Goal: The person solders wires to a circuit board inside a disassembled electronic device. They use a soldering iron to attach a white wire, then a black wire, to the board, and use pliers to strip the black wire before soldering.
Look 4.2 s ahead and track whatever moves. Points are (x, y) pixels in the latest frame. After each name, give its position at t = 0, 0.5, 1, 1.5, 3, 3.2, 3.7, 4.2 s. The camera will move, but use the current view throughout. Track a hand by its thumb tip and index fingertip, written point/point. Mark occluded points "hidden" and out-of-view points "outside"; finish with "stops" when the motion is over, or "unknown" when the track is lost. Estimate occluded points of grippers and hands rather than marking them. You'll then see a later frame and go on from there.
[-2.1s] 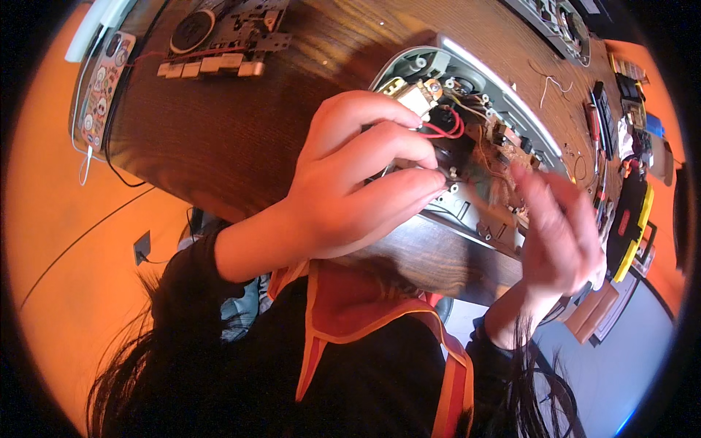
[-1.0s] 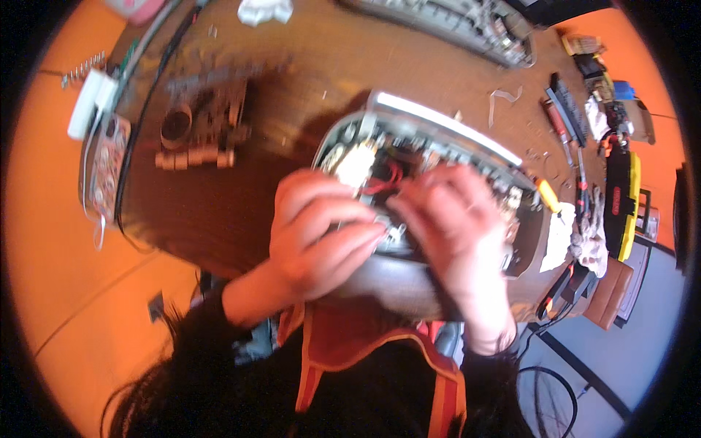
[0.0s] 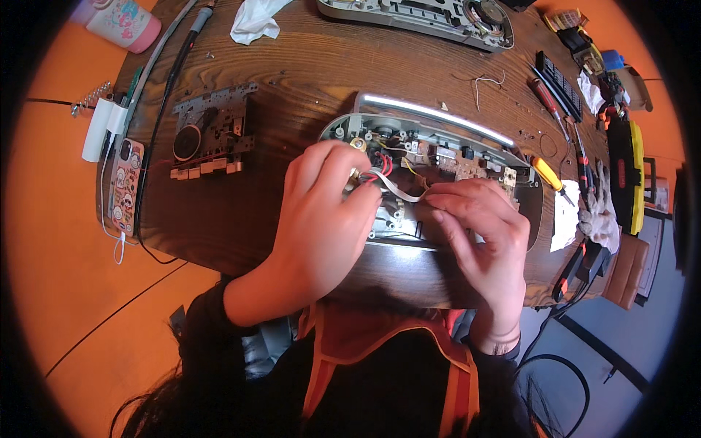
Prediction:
thin white wire: (478, 80) (478, 80) (478, 80) (478, 80) (535, 115) (561, 281) (496, 361) (485, 360)
white ribbon cable: (396, 191) (378, 189) (395, 203) stops
left hand: (369, 203)/(369, 195) (335, 203)/(354, 186) (344, 204)/(347, 195) (334, 196)/(368, 174) (357, 284)/(374, 281) (465, 281)/(475, 259) (483, 323)/(486, 323) (477, 325)/(477, 325)
right hand: (443, 212)/(438, 194) (406, 206)/(402, 198) (432, 334)/(423, 331) outside (550, 76)/(546, 75) (548, 274)/(545, 272) (488, 327)/(486, 326) (483, 333)/(480, 328)

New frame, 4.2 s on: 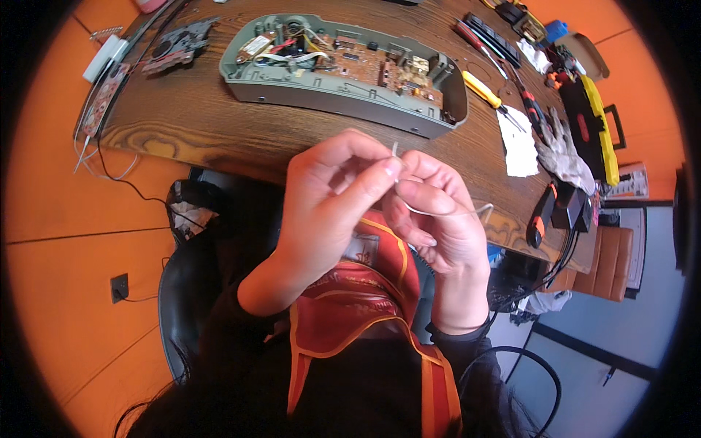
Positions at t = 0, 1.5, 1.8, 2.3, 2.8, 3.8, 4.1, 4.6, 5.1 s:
thin white wire: (418, 211) (359, 212) (360, 212) (342, 184) (329, 163) (185, 21) (145, 14) (185, 16) outside
soldering iron: (187, 3) (187, 3) (187, 3) (187, 3) (187, 3) (187, 3) (187, 3) (195, 2) (164, 2)
left hand: (394, 166)/(394, 166) (397, 176)/(406, 174) (399, 178)/(405, 180) (413, 200)/(418, 192) (354, 196)/(356, 191) (225, 60)/(234, 55) (152, 32)/(155, 38) (189, 28)/(189, 32) (145, 11)/(150, 13)
right hand: (408, 183)/(403, 177) (411, 177)/(401, 157) (411, 171)/(401, 162) (425, 168)/(419, 171) (407, 111)/(391, 109) (300, 49)/(292, 21) (307, 35)/(297, 23) (296, 65)/(282, 62) (309, 75)/(292, 71)

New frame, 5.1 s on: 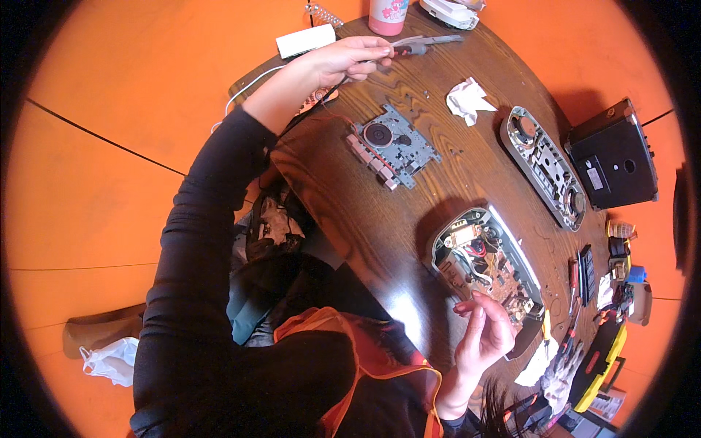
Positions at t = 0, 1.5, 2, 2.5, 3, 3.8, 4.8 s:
thin white wire: (403, 41) (407, 276) (399, 421) (467, 335) (459, 349) (485, 337) (483, 284)
soldering iron: (405, 50) (496, 249) (517, 325) (490, 375) (510, 372) (518, 364) (530, 343)
left hand: (388, 49)/(390, 56) (400, 291)/(380, 301) (388, 412)/(389, 408) (451, 335)/(457, 334) (428, 346)/(435, 347) (466, 337)/(489, 327) (480, 282)/(494, 283)
right hand: (477, 303)/(472, 294) (453, 294)/(492, 256) (497, 315)/(511, 311) (456, 361)/(476, 335) (471, 370)/(488, 339) (473, 364)/(491, 340) (530, 357)/(543, 337)

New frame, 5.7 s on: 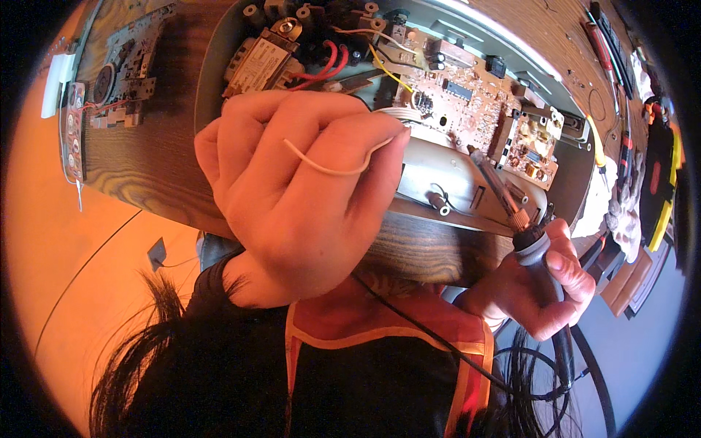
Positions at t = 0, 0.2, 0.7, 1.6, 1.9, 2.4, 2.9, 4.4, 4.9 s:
thin white wire: (367, 162) (370, 164) (362, 161) (376, 143) (380, 141) (380, 138) (379, 137) hidden (381, 133)
soldering iron: (537, 263) (545, 263) (556, 241) (560, 237) (564, 236) (563, 225) (562, 221) (566, 220) (560, 218)
right hand: (561, 314)/(556, 256) (559, 301)/(568, 255) (543, 320)/(572, 268) (590, 269)/(580, 263) (597, 256)/(589, 255) (599, 234)/(584, 244) (597, 230)/(590, 240) (597, 229)/(592, 225) (597, 227)/(585, 229)

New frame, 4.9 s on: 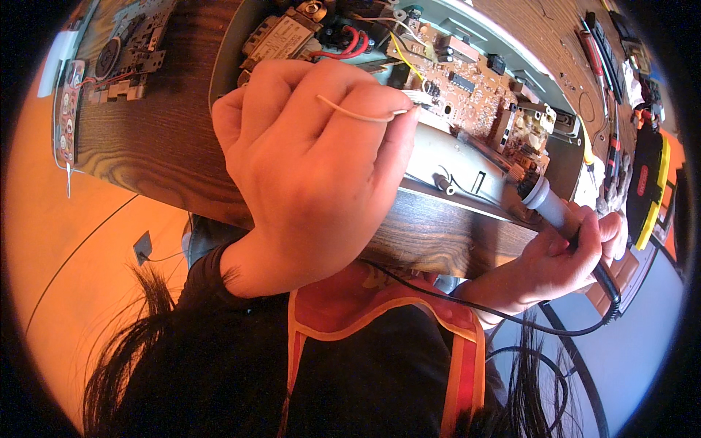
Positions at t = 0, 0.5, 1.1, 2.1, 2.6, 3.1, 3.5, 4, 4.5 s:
thin white wire: (391, 116) (385, 115) (378, 114) (377, 110) (376, 111) (375, 110) (374, 110) stops
soldering iron: (552, 208) (555, 208) (541, 199) (534, 195) (534, 196) (532, 196) (539, 198) stops
right hand: (588, 216)/(576, 218) (585, 213)/(579, 213) (581, 194)/(574, 224) (567, 193)/(562, 224) (568, 196)/(562, 225) (569, 197)/(562, 224) (573, 200)/(561, 221) (576, 202)/(562, 221) (578, 204)/(565, 222)

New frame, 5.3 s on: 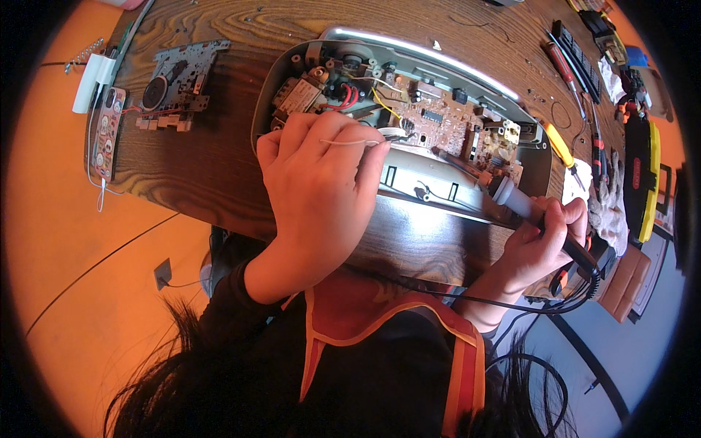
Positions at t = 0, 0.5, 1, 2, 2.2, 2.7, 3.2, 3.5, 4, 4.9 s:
right hand: (555, 200)/(546, 219) (554, 198)/(545, 216) (553, 200)/(544, 219) (555, 199)/(548, 219) (554, 198)/(548, 220) (559, 203)/(553, 224) (555, 202)/(549, 222) (556, 202)/(551, 223) (558, 202)/(556, 229) (561, 202)/(561, 225)

